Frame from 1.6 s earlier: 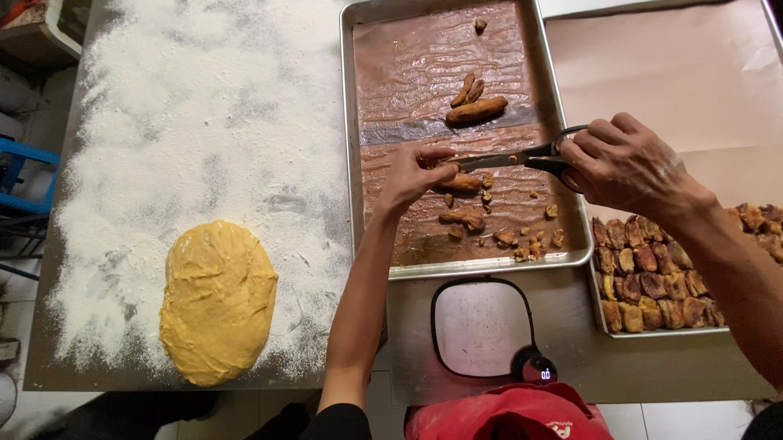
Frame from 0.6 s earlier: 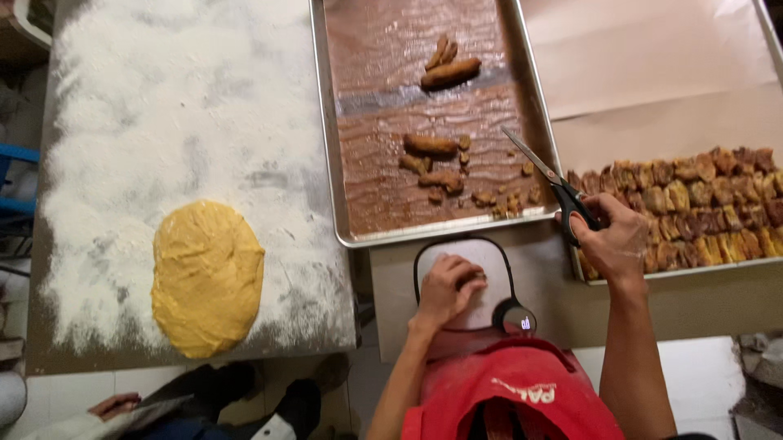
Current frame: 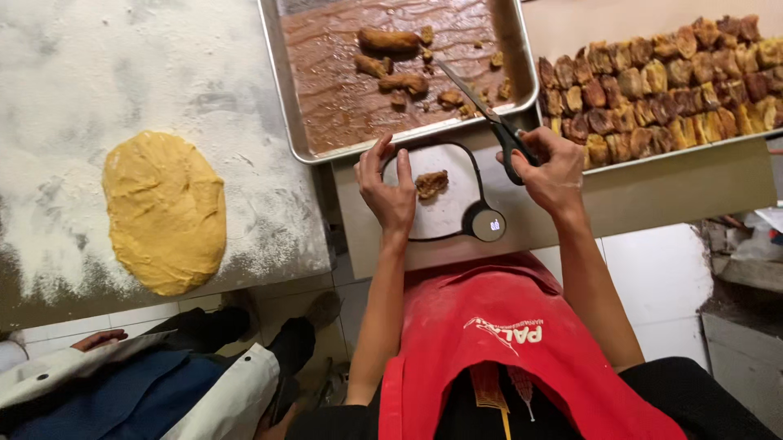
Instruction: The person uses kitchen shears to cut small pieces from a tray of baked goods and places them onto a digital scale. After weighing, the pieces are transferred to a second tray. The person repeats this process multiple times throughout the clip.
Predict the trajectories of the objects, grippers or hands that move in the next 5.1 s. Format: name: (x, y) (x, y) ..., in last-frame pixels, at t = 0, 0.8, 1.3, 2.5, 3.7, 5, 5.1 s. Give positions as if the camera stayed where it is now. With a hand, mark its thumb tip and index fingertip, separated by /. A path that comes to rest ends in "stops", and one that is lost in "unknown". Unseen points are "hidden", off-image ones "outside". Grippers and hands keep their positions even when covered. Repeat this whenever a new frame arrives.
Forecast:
black-handled kitchen shears: (493, 119) (505, 132) (720, 135) (743, 63) (472, 66) (482, 89) (475, 96)
small brown baked banana piece: (431, 185) (440, 196) (626, 29) (774, 22) hidden hidden hidden
narrow baked banana slice: outside outside outside outside (428, 41) (345, 104) (339, 122)
left hand: (404, 156)/(392, 140) (434, 207)/(441, 196) (623, 42)/(655, 39) outside (427, 60)/(425, 32) (341, 115)/(337, 102) (338, 134)/(332, 122)
right hand: (512, 158)/(518, 146) (520, 170)/(526, 159) (692, 175)/(703, 184) (720, 109)/(740, 109) (483, 122)/(501, 93) (494, 132)/(515, 112) (491, 138)/(514, 114)

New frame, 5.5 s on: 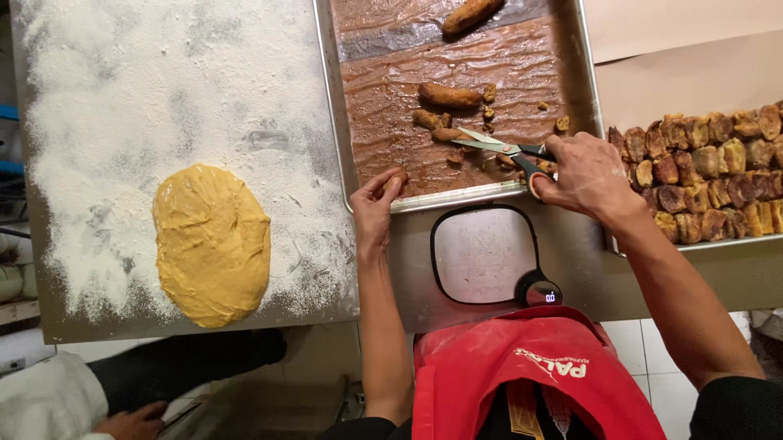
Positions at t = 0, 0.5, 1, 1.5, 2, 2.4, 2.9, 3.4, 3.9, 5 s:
black-handled kitchen shears: (511, 149) (538, 124) (475, 133) (495, 163) (571, 159) (608, 181) (628, 187) (623, 190) (716, 230) outside
narrow baked banana slice: (399, 178) (401, 140) (377, 167) (415, 176) (464, 228) (485, 262) (485, 262) (483, 254) (610, 156) outside
left hand: (402, 186)/(397, 174) (407, 146)/(408, 131) (386, 179)/(379, 160) (430, 184)/(432, 161) (464, 232)/(466, 221) (472, 262)/(467, 237) (443, 256)/(440, 246) (482, 269)/(481, 259) (610, 187)/(616, 147) outside
right hand: (536, 189)/(554, 166) (570, 161)/(582, 141) (497, 159)/(511, 147) (536, 168)/(545, 151) (611, 203)/(625, 176) (635, 237)/(654, 215) (651, 250)/(670, 229) (639, 256)/(660, 238) (704, 283)/(735, 285) outside

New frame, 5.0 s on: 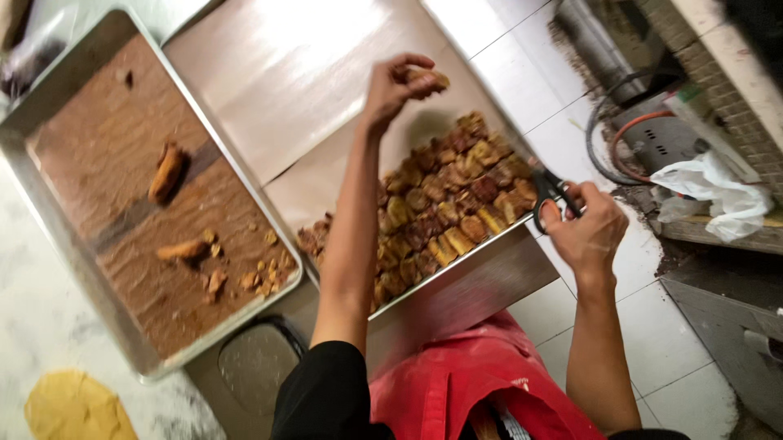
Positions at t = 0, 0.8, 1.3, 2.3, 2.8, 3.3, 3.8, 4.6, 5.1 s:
black-handled kitchen shears: (541, 177) (527, 147) (581, 177) (654, 168) (669, 152) (519, 161) (515, 153) (484, 178) (272, 269)
narrow baked banana slice: (426, 81) (294, 184) (294, 184) (294, 184) (294, 184) (298, 191) (290, 214) (285, 217) (285, 217)
large baked banana, trimmed to a piece: (168, 174) (168, 174) (168, 174) (168, 174) (168, 174) (168, 174) (168, 174) (163, 165) (183, 195)
left hand: (438, 85)/(436, 72) (355, 246)/(328, 221) (383, 225)/(361, 203) (469, 173)/(451, 144) (341, 153)/(347, 129) (313, 213)/(306, 173) (283, 196)/(289, 215) (179, 162)/(152, 158) (184, 203)/(191, 198)
right hand: (550, 210)/(565, 203) (530, 182)/(549, 185) (567, 207)/(586, 213) (636, 202)/(621, 200) (648, 188)/(636, 190) (539, 200)/(547, 187) (539, 191)/(545, 186) (482, 222)/(497, 211) (277, 304)/(296, 303)

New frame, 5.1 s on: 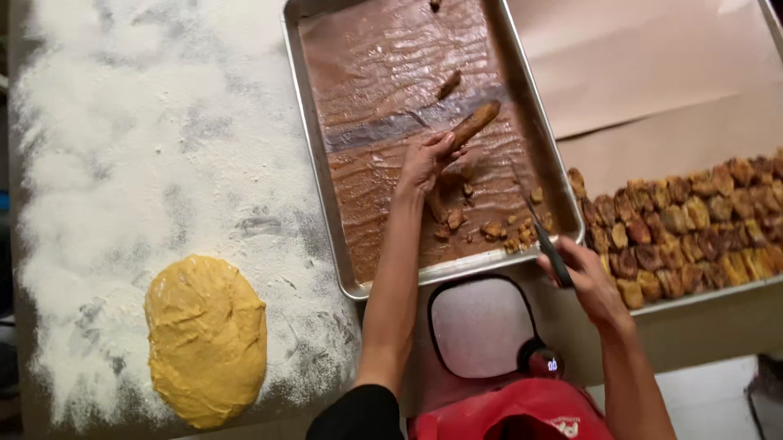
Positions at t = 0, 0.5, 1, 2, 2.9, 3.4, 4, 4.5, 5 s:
black-handled kitchen shears: (540, 229) (533, 209) (527, 226) (543, 250) (526, 263) (522, 259) (517, 272) (503, 263) (536, 247)
large baked banana, trimmed to a piece: (469, 127) (499, 157) (477, 172) (478, 223) (465, 201) (477, 213) (481, 218) (463, 223) (452, 225)
left hand: (455, 136)/(451, 136) (491, 162)/(484, 154) (486, 178)/(466, 154) (470, 211)/(473, 195) (456, 202)/(452, 183) (475, 218)/(469, 201) (466, 226)/(460, 207) (454, 226)/(450, 215) (458, 226)/(447, 204)
right hand: (541, 264)/(546, 272) (536, 240)/(545, 254) (522, 262)/(541, 269) (550, 285)/(563, 299) (549, 298)/(554, 312) (531, 294)/(548, 311) (534, 318)/(550, 319) (500, 300)/(523, 313) (547, 290)/(563, 294)

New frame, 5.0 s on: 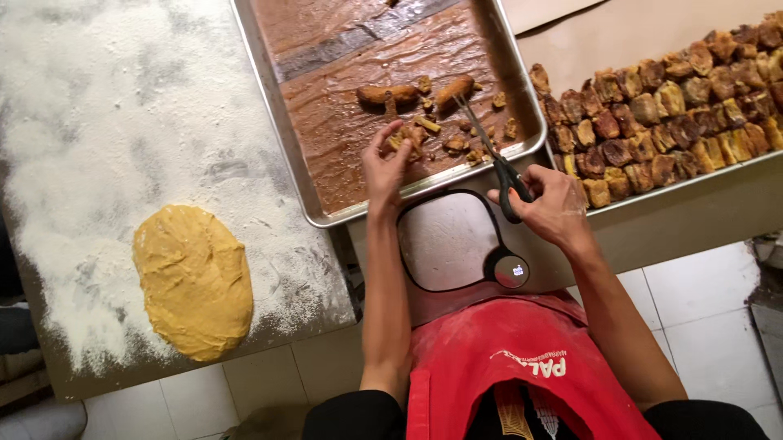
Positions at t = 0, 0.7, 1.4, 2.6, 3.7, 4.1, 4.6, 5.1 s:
black-handled kitchen shears: (495, 156) (747, 159) (570, 155) (489, 190) (485, 191) (475, 192) (475, 198) (465, 191)
large baked banana, trimmed to a piece: (403, 141) (569, 69) (558, 77) stops
cut half of a baked banana: (454, 90) (454, 90) (450, 86) (421, 119) (437, 137) (426, 136) (427, 141) (431, 143)
left hand: (417, 146)/(404, 124) (563, 75)/(571, 68) (457, 103)/(450, 92) (419, 118)/(414, 102) (440, 150)/(431, 132) (420, 146)/(413, 129) (417, 149)/(411, 133) (418, 157)/(411, 135)
right hand: (508, 200)/(524, 202) (714, 198)/(722, 215) (566, 183)/(577, 186) (508, 226)/(514, 238) (499, 217)/(501, 234) (481, 237)/(499, 240) (494, 243)/(507, 239) (476, 229)/(494, 228)

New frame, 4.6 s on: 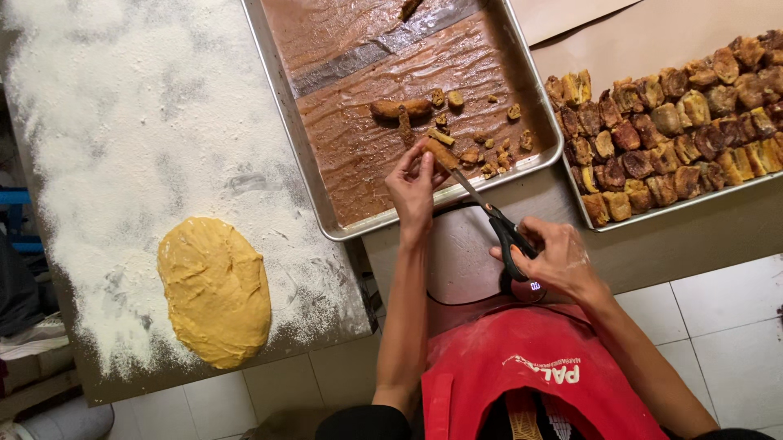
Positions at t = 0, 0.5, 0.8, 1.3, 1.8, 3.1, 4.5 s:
black-handled kitchen shears: (489, 210) (479, 203) (472, 198) (477, 191) (566, 175) (483, 194) (485, 183)
cut half of a baked banana: (440, 154) (444, 156) (438, 150) (432, 144) (486, 97) (583, 83) (583, 83)
medium baked banana: (401, 109) (401, 109) (401, 109) (401, 109) (401, 109) (388, 117) (422, 150)
left hand: (430, 161)/(424, 145) (431, 169)/(424, 147) (432, 165)/(422, 150) (428, 153)/(419, 144) (506, 104)/(501, 85) (390, 124)/(384, 118) (433, 142)/(443, 149)
right hand: (510, 257)/(523, 252) (491, 242)/(509, 241) (474, 235)/(491, 241) (488, 238)/(513, 234) (559, 209)/(575, 216) (496, 236)/(506, 234) (501, 225)/(513, 226)

